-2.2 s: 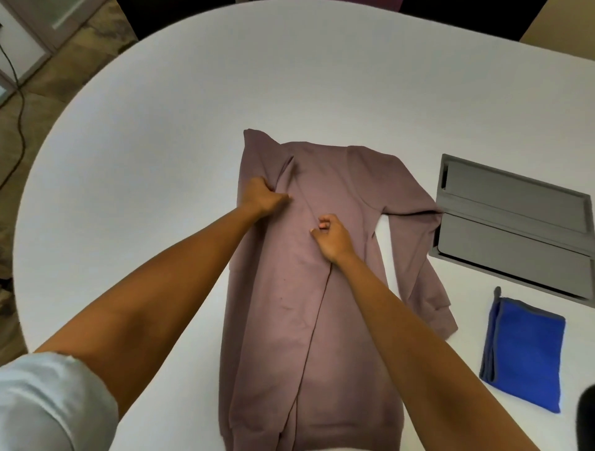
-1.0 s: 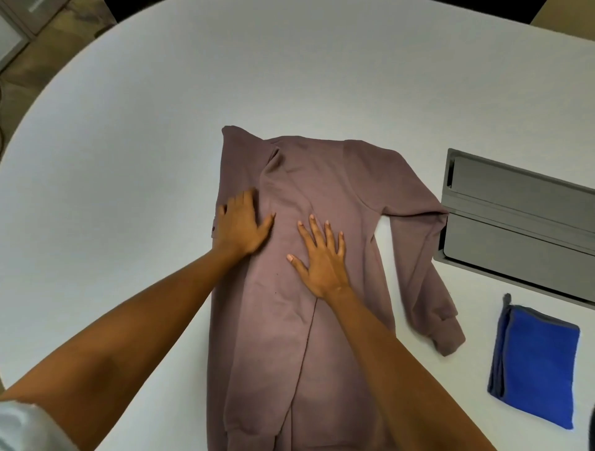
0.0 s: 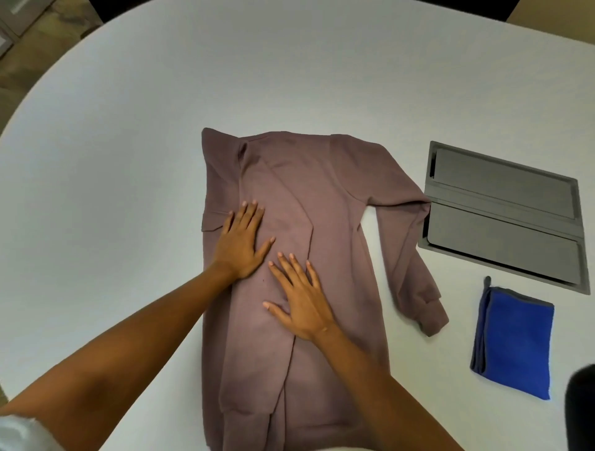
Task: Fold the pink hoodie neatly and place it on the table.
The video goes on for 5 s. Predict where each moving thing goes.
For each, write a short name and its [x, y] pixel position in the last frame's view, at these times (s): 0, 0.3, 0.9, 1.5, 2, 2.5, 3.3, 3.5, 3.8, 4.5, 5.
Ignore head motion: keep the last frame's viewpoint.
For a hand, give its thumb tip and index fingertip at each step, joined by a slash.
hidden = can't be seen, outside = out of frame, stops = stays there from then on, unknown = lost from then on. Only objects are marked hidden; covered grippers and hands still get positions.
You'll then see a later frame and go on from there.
pink hoodie: [290, 274] [289, 275] [293, 298] [291, 306] [291, 317] [286, 319] [286, 301] [288, 317] [264, 355] [251, 348] [245, 336]
left hand: [270, 237]/[259, 208] [271, 301]/[250, 261] [266, 391]/[244, 340] [248, 440]/[247, 379] [272, 424]/[247, 378] [331, 382]/[326, 372] [353, 398]/[346, 403] [344, 399]/[336, 408] [320, 422]/[303, 417] [179, 373]/[179, 364] [140, 320]/[145, 322]
right hand: [266, 301]/[273, 262] [270, 365]/[271, 321] [311, 405]/[315, 361] [371, 408]/[391, 393] [370, 421]/[384, 405] [353, 404]/[345, 400] [438, 279]/[431, 277] [408, 225]/[408, 213] [187, 163]/[194, 146] [114, 322]/[123, 296] [123, 399]/[126, 362]

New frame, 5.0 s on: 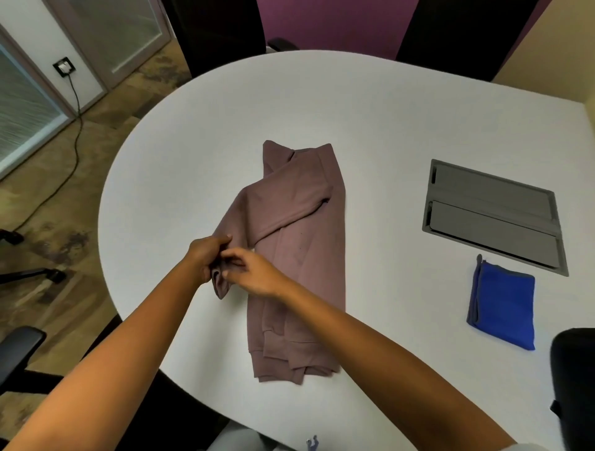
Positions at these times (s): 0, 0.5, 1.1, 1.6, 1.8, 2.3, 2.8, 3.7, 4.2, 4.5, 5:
pink hoodie: [297, 256] [296, 256] [292, 260] [290, 264] [292, 265] [295, 267] [298, 259] [299, 260] [297, 261] [298, 262] [309, 267]
left hand: [232, 237]/[230, 245] [188, 154]/[202, 165] [183, 92]/[192, 109] [214, 147]/[206, 140] [230, 164]/[225, 155] [282, 225]/[293, 216] [317, 343]/[325, 311] [301, 334]/[289, 340] [291, 334]/[240, 331] [293, 334]/[261, 337] [311, 366]/[306, 361]
right hand: [225, 273]/[225, 258] [286, 322]/[305, 300] [292, 341]/[304, 319] [311, 351]/[305, 335] [308, 352]/[307, 327] [322, 311]/[312, 317] [323, 314]/[314, 319] [310, 331]/[317, 323] [303, 350]/[302, 321] [308, 376]/[307, 331] [319, 390]/[316, 336]

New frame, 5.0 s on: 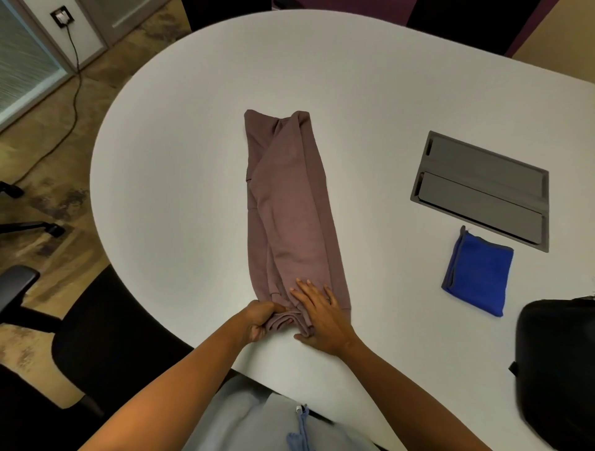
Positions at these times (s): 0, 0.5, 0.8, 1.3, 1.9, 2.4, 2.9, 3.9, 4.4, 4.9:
pink hoodie: [291, 223] [290, 232] [290, 231] [295, 244] [296, 250] [294, 248] [295, 248] [296, 255] [294, 289] [291, 304]
left hand: [285, 314]/[282, 311] [269, 296]/[252, 291] [295, 300]/[303, 289] [308, 312]/[311, 302] [256, 261]/[276, 277] [279, 277]/[272, 273] [317, 302]/[318, 272] [313, 289]/[319, 269] [320, 317]/[324, 319] [315, 293]/[324, 263]
right hand: [291, 336]/[292, 287] [317, 337]/[298, 307] [316, 336]/[298, 306] [322, 334]/[305, 321] [309, 264]/[305, 246] [307, 301]/[307, 270] [319, 321]/[323, 286] [327, 331]/[315, 302] [326, 327]/[313, 317] [316, 313]/[306, 310]

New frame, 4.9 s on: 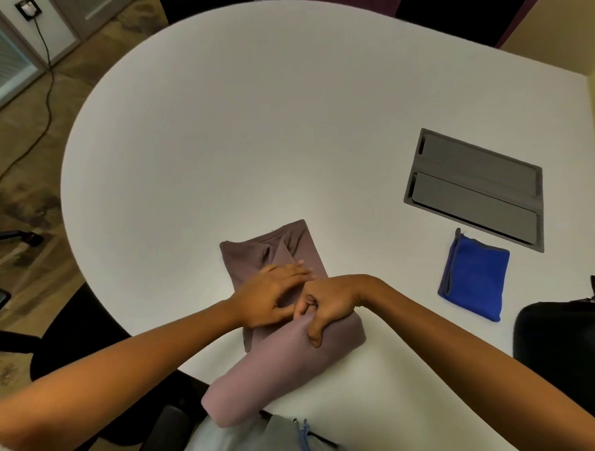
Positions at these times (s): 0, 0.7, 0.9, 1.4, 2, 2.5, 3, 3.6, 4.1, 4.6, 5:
pink hoodie: [282, 325] [289, 311] [291, 305] [272, 269] [284, 252] [284, 249] [285, 252] [286, 253] [285, 258] stops
left hand: [307, 311]/[316, 278] [290, 280]/[285, 235] [290, 237]/[276, 213] [216, 237]/[247, 247] [250, 226]/[258, 238] [258, 247]/[258, 249] [254, 265]/[255, 269] [255, 305]/[253, 289] [259, 291]/[255, 293] [252, 272]/[236, 291] [278, 242]/[264, 218]
right hand: [308, 337]/[298, 333] [319, 317]/[313, 315] [318, 305]/[313, 305] [294, 203]/[300, 230] [314, 226]/[317, 229] [323, 228]/[319, 230] [330, 239]/[321, 258] [318, 297]/[327, 280] [317, 302]/[330, 294] [321, 306]/[335, 289] [284, 248]/[294, 222]

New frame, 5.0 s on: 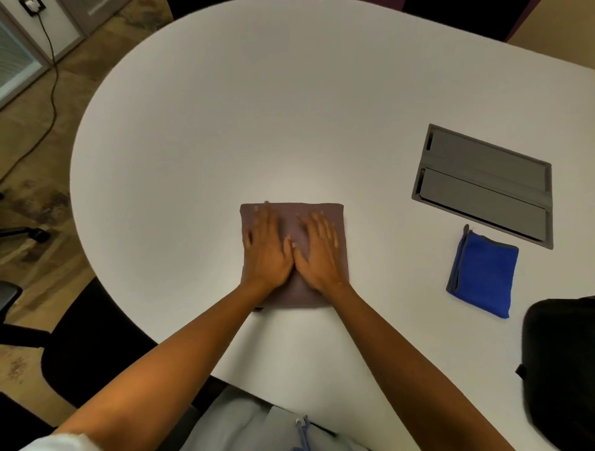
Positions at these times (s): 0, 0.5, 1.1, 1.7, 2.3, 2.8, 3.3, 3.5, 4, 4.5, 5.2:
pink hoodie: [294, 254] [292, 252] [297, 256] [349, 253] [331, 273] [333, 271] [334, 268] [332, 257] [328, 257] [330, 258] [337, 253]
left hand: [288, 237]/[274, 213] [284, 251]/[268, 222] [318, 264]/[293, 235] [305, 225]/[317, 230] [293, 258]/[284, 259] [306, 250]/[291, 243] [299, 237]/[295, 238] [287, 223]/[290, 223] [283, 234]/[280, 235] [339, 275]/[324, 239] [358, 266]/[331, 224]
right hand: [294, 244]/[304, 218] [309, 251]/[328, 229] [318, 256]/[324, 260] [280, 246]/[320, 209] [374, 273]/[384, 254] [370, 256]/[371, 255] [361, 244]/[361, 239] [363, 231]/[357, 230] [359, 231]/[357, 229] [344, 255]/[353, 232] [421, 274]/[458, 261]

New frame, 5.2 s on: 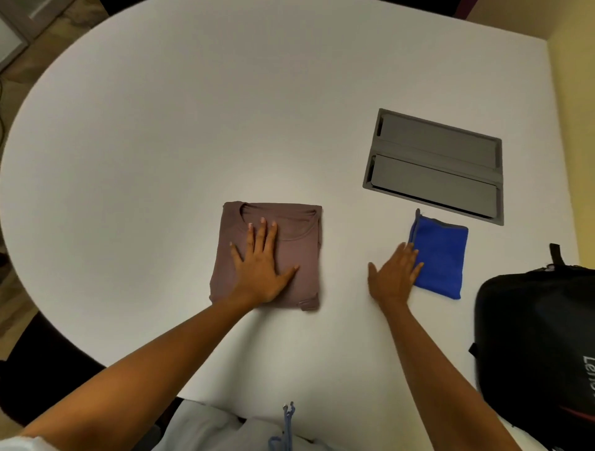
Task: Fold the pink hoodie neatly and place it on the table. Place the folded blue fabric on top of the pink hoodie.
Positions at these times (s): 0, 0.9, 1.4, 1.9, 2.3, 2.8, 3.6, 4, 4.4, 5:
pink hoodie: [268, 256] [278, 254] [276, 258] [266, 266] [255, 291] [255, 291] [255, 291] [240, 269] [195, 238] [121, 194]
folded blue cloth: [438, 256] [401, 262] [401, 265] [366, 229] [265, 230] [270, 238] [263, 244] [263, 244] [224, 224] [157, 191]
left hand: [301, 264]/[271, 224] [305, 274]/[277, 225] [300, 280]/[277, 227] [293, 274]/[270, 237] [239, 233]/[248, 240] [242, 246]/[242, 254] [282, 266]/[259, 242] [293, 279]/[267, 240] [248, 260]/[226, 218] [175, 228]/[157, 184]
right hand: [373, 264]/[408, 248] [400, 276]/[434, 271] [404, 280]/[422, 286] [368, 226]/[378, 212] [293, 223]/[298, 213] [302, 226]/[307, 211] [287, 258]/[296, 231] [290, 256]/[304, 230] [245, 247]/[264, 218] [179, 227]/[196, 194]

